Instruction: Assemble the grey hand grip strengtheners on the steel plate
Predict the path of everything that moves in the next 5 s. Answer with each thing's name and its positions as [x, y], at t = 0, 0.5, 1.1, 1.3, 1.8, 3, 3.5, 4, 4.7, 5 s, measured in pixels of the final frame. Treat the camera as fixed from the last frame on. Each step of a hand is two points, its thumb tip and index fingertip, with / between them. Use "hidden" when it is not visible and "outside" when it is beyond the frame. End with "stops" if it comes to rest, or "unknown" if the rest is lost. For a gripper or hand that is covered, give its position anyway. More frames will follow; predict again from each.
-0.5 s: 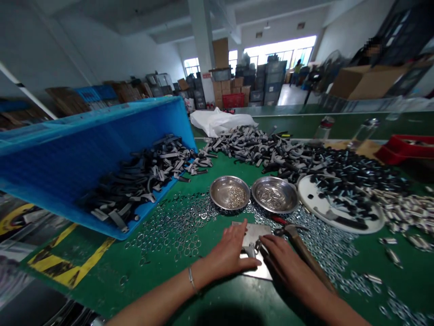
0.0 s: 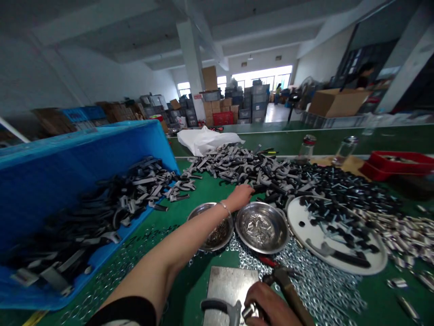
claw hammer with wooden handle: [293, 298] [293, 298] [293, 298] [293, 298] [293, 298] [293, 298] [293, 298] [295, 299] [300, 302] [284, 325]
grey and black grip handle with spring fitted: [225, 309] [232, 301] outside outside outside outside outside outside outside [236, 323]
grey and black hooked grip handle: hidden [261, 180] outside outside outside [232, 302] [232, 302] [232, 298] [239, 293] [239, 295]
left hand: [249, 196]/[254, 194] [259, 184]/[256, 192] outside/[180, 320] outside outside [258, 240]/[258, 243] [256, 235]/[258, 235] [242, 268]/[238, 270] [236, 302]/[231, 302] outside/[234, 302]
right hand: [256, 323]/[248, 311] [258, 304]/[253, 301] outside outside outside [264, 238]/[267, 235] [266, 243]/[264, 242] [251, 289]/[256, 296] [298, 316]/[307, 320] outside

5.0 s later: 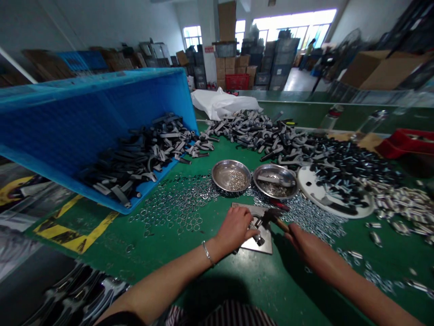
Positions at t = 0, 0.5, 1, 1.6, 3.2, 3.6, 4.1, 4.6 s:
claw hammer with wooden handle: [288, 232] [290, 238] [299, 229] stops
grey and black grip handle with spring fitted: [252, 232] [252, 229] [246, 236] [245, 226] [243, 233] [243, 233] [245, 234] [244, 237]
grey and black hooked grip handle: [255, 219] [252, 217] [259, 231] stops
red-handled screwdriver: [284, 207] [284, 207] [283, 207] [265, 205] [309, 206] stops
left hand: [258, 232]/[252, 221] [254, 234]/[246, 201] [248, 234]/[244, 220] [248, 233]/[246, 220] unknown
right hand: [288, 235]/[290, 238] [287, 238]/[287, 248] [292, 213]/[290, 214] [259, 206]/[261, 208] [233, 180]/[234, 175] [236, 181]/[238, 176] [233, 179]/[235, 175] [266, 218]/[267, 222]

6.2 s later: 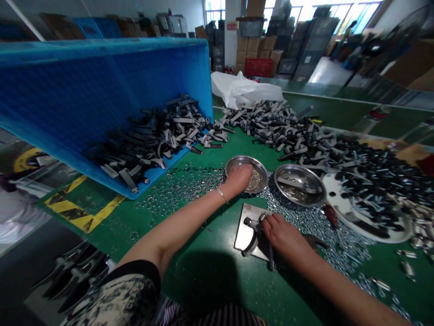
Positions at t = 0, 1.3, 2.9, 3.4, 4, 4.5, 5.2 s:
claw hammer with wooden handle: [315, 244] [315, 244] [310, 263] [307, 248] [307, 257] [316, 245] [295, 235]
grey and black grip handle with spring fitted: [255, 236] [251, 249] [257, 243] [258, 238] stops
right hand: [269, 228]/[265, 230] [287, 239]/[287, 241] [319, 280]/[316, 280] [310, 257]/[301, 271] [314, 264]/[305, 275] [328, 257]/[320, 269] [301, 247]/[300, 257]

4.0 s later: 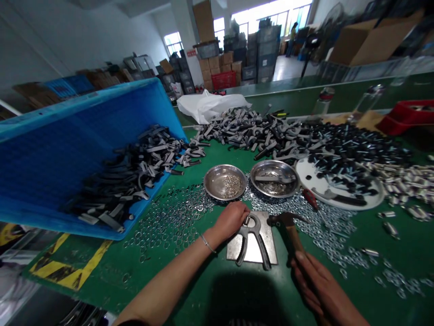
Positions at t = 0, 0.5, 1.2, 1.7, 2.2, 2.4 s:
claw hammer with wooden handle: [296, 246] [295, 234] [275, 229] [312, 268] [310, 273] [310, 273]
grey and black grip handle with spring fitted: [243, 243] [243, 243] [244, 244] [176, 259] [161, 260] [161, 260]
grey and black hooked grip handle: [260, 241] [260, 243] [260, 243] [193, 254] [175, 253] [175, 253]
left hand: [249, 213]/[248, 216] [243, 222]/[244, 216] [240, 231]/[238, 228] [177, 244]/[182, 243] [276, 233]/[276, 234] [280, 220]/[281, 223]
right hand: [297, 253]/[295, 266] [297, 243]/[299, 256] [277, 239]/[282, 249] [310, 270]/[309, 285] [382, 246]/[380, 245] [362, 251]/[360, 247]

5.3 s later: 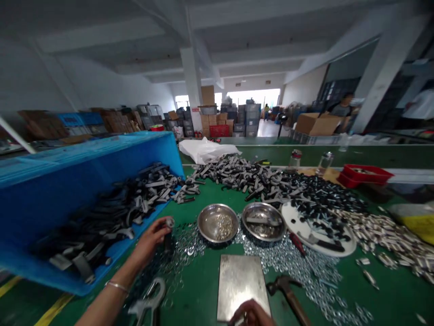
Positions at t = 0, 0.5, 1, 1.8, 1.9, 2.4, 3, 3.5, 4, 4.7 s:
grey and black grip handle: [167, 232] [224, 319] outside [195, 301] [205, 299] outside [233, 310] [243, 314] [239, 320] outside
steel coil spring: [245, 318] [256, 312] outside [185, 283] [196, 280] [232, 290] [219, 279] [230, 282] [229, 281] [235, 291]
adjusting screw with black knob: hidden hidden hidden hidden hidden hidden hidden hidden [265, 309] outside
left hand: [171, 229]/[173, 221] outside/[226, 310] outside [197, 290]/[202, 289] [205, 289]/[209, 289] [237, 300]/[239, 298] [233, 289]/[237, 298] [243, 285]/[248, 297] [236, 286]/[244, 297] [242, 301]/[245, 308]
right hand: [243, 310]/[239, 307] outside/[252, 313] outside [229, 273]/[226, 267] [234, 278]/[228, 274] [245, 321]/[243, 318] [307, 293]/[296, 281] [324, 225]/[326, 226] [270, 319]/[269, 306] outside

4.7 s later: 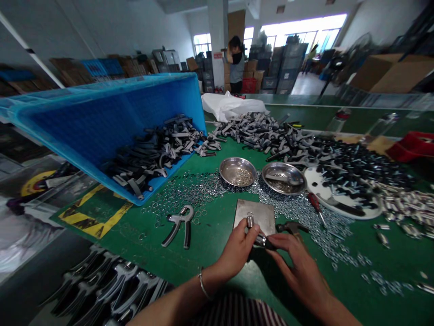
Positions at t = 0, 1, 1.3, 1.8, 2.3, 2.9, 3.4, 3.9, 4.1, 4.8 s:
claw hammer with wooden handle: [298, 237] [298, 237] [298, 237] [298, 237] [298, 237] [298, 237] [362, 268] [327, 253] [312, 248] [308, 241]
grey and black grip handle: [256, 242] [249, 239] [246, 238] [251, 241] [252, 244] [254, 243] [249, 218] [250, 216] stops
steel coil spring: [250, 221] [247, 225] [242, 223] [249, 235] [246, 229] [247, 231] [252, 222] [257, 214] [257, 214] [261, 215]
adjusting screw with black knob: [269, 244] [258, 242] [257, 242] [258, 246] [260, 245] [260, 243] [249, 227] [252, 226] stops
left hand: [258, 225]/[258, 231] [253, 230]/[251, 233] [249, 228]/[248, 233] [254, 235]/[255, 237] [251, 231]/[254, 234] [254, 233]/[256, 235] [274, 206]/[272, 202] [289, 189]/[288, 189] [287, 181]/[284, 181] [259, 204]/[255, 208]
right hand: [269, 250]/[270, 244] [256, 243]/[254, 258] [253, 250]/[253, 251] [260, 240]/[254, 265] [257, 248]/[259, 257] [258, 247]/[257, 260] [343, 265]/[321, 290] [315, 271]/[311, 261] [311, 271]/[308, 254] [307, 248]/[305, 254]

